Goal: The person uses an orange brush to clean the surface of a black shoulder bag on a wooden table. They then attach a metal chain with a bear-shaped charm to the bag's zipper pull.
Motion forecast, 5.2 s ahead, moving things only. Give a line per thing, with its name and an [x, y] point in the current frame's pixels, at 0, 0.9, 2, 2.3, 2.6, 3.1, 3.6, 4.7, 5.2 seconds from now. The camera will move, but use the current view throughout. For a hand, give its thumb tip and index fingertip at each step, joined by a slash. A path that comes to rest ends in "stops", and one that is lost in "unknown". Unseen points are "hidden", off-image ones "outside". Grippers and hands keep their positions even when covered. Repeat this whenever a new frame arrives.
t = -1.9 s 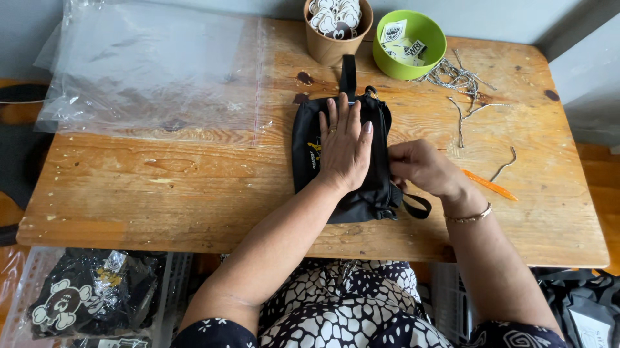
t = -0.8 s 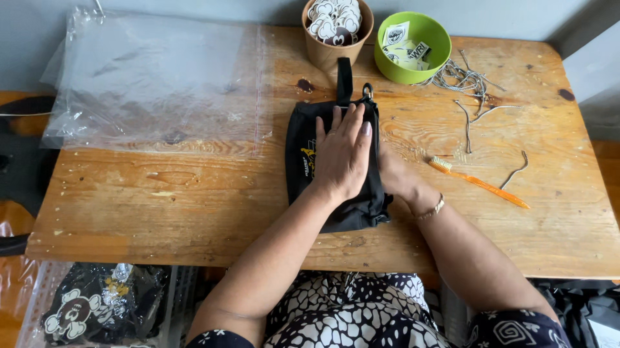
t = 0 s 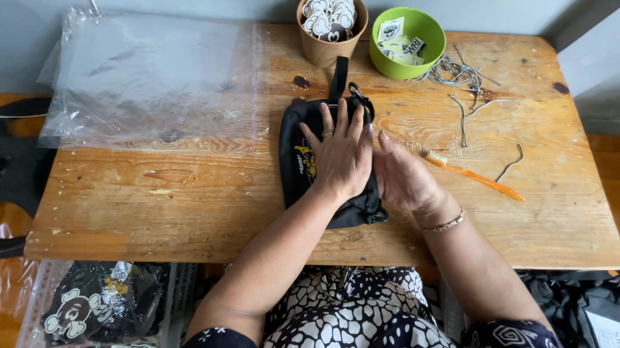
black shoulder bag with yellow and white print: [330, 162] [342, 166] [332, 160] [329, 159] [329, 159] [344, 165] [351, 165] [344, 151] [351, 154]
left hand: [370, 128]/[360, 108] [379, 142]/[365, 111] [345, 143]/[346, 101] [359, 145]/[349, 115] [358, 141]/[346, 113] [330, 148]/[318, 130] [344, 157]/[328, 129] [360, 112]/[349, 104] [385, 99]/[369, 109]
right hand: [382, 130]/[336, 151] [391, 121]/[390, 125] [363, 167]/[373, 147] [361, 175]/[361, 151] [356, 190]/[356, 147] [352, 148]/[366, 113] [337, 162]/[352, 124] [394, 142]/[400, 119] [398, 129]/[400, 124]

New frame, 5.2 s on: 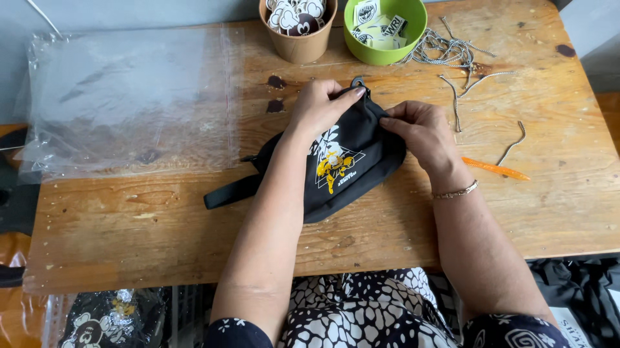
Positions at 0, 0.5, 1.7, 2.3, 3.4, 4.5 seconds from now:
left hand: [361, 94]/[348, 104] [360, 96]/[351, 103] [364, 102]/[346, 92] [354, 97]/[349, 95] [342, 77]/[341, 89] [358, 101]/[360, 91]
right hand: [382, 121]/[385, 116] [383, 115]/[386, 115] [379, 108]/[389, 119] [315, 166]/[344, 122] [374, 129]/[400, 114] [382, 128]/[386, 129]

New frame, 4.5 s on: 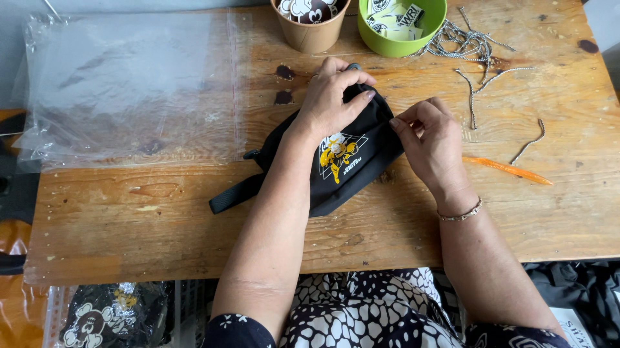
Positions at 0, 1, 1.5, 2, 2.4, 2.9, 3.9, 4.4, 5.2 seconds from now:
black shoulder bag with yellow and white print: [335, 149] [336, 148] [342, 151] [340, 149] [342, 149] [342, 152] [339, 135] stops
left hand: [370, 94]/[373, 83] [364, 76]/[365, 70] [374, 80]/[372, 65] [375, 84]/[369, 77] [378, 91]/[369, 86] [395, 106]/[383, 78] [369, 149]/[354, 112] [361, 156]/[349, 121] [354, 132]/[330, 106]
right hand: [395, 123]/[399, 124] [392, 129]/[395, 108] [378, 117]/[384, 118] [387, 116]/[405, 129] [388, 119]/[401, 123] [391, 118]/[402, 123] [399, 117]/[408, 96] [351, 139]/[376, 101] [359, 137]/[379, 100]

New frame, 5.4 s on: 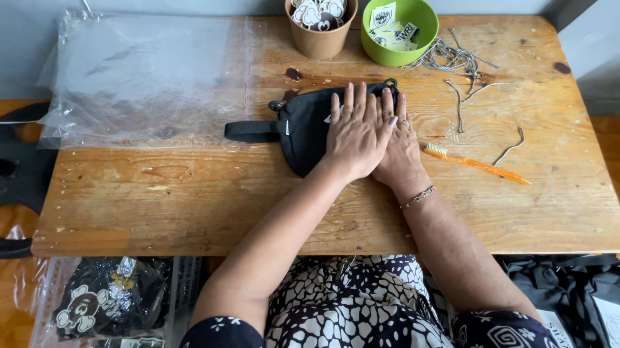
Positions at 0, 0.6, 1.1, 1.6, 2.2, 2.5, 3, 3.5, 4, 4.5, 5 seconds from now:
left hand: [395, 116]/[372, 97] [356, 126]/[337, 107] [352, 137]/[331, 106] [352, 127]/[326, 101] [362, 121]/[334, 106] [354, 129]/[333, 105] [355, 135]/[334, 106] [354, 138]/[333, 107] [313, 109]/[295, 104] [342, 107]/[335, 94] [359, 132]/[341, 106]
right hand: [363, 140]/[372, 101] [361, 138]/[377, 102] [362, 139]/[376, 102] [361, 136]/[375, 102] [338, 155]/[362, 107] [355, 136]/[371, 101] [359, 139]/[371, 101] [360, 141]/[369, 103] [406, 105]/[424, 91] [396, 110]/[415, 93] [383, 118]/[393, 88]

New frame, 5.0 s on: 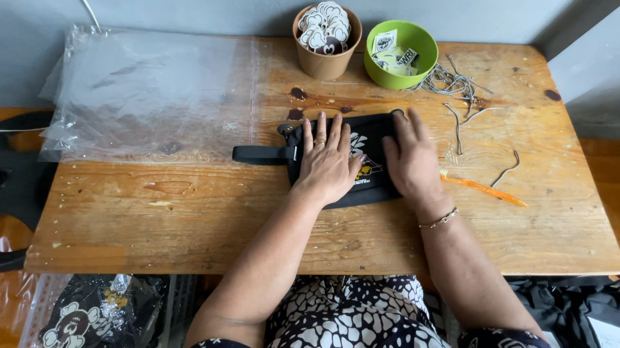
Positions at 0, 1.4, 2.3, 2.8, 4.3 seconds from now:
black shoulder bag with yellow and white print: [351, 160] [346, 176] stops
left hand: [365, 154]/[346, 128] [332, 142]/[329, 127] [340, 112]/[334, 108] [309, 41]/[316, 34] [362, 41]/[359, 36]
right hand: [387, 140]/[397, 113] [386, 151]/[405, 132] [383, 150]/[395, 130] [372, 69]/[370, 68] [395, 42]/[392, 35]

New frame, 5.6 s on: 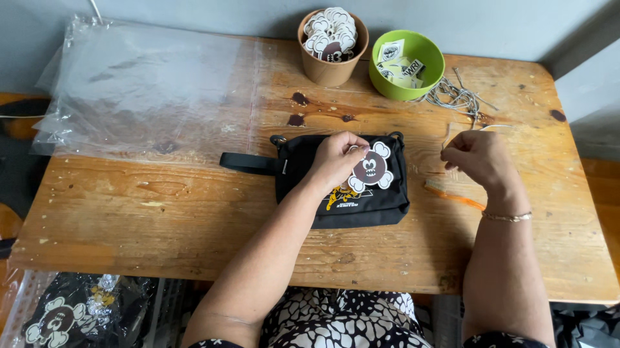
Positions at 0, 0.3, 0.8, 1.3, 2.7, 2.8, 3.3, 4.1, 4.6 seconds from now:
brown and white bear-shaped charm: [369, 167] [370, 170] [374, 159] [375, 158] [384, 168] [383, 172] [383, 175] [380, 176] [387, 168]
short metal ball chain: [446, 142] [409, 153] [392, 158] [387, 151] [397, 159] [398, 164] [396, 168] [393, 165] [383, 151]
left hand: [367, 149]/[368, 148] [372, 151]/[370, 142] [376, 146]/[376, 137] [376, 145]/[383, 138] [387, 155]/[390, 148] [390, 149]/[395, 152] [392, 156]/[394, 151] [386, 153]/[386, 156] [375, 143]/[380, 150]
right hand: [448, 157]/[447, 159] [425, 154]/[414, 149] [394, 157]/[393, 158] [389, 158]/[391, 148] [396, 153]/[397, 147] [394, 151]/[395, 147] [389, 152]/[390, 149] [387, 157]/[390, 150] [382, 166]/[387, 155]

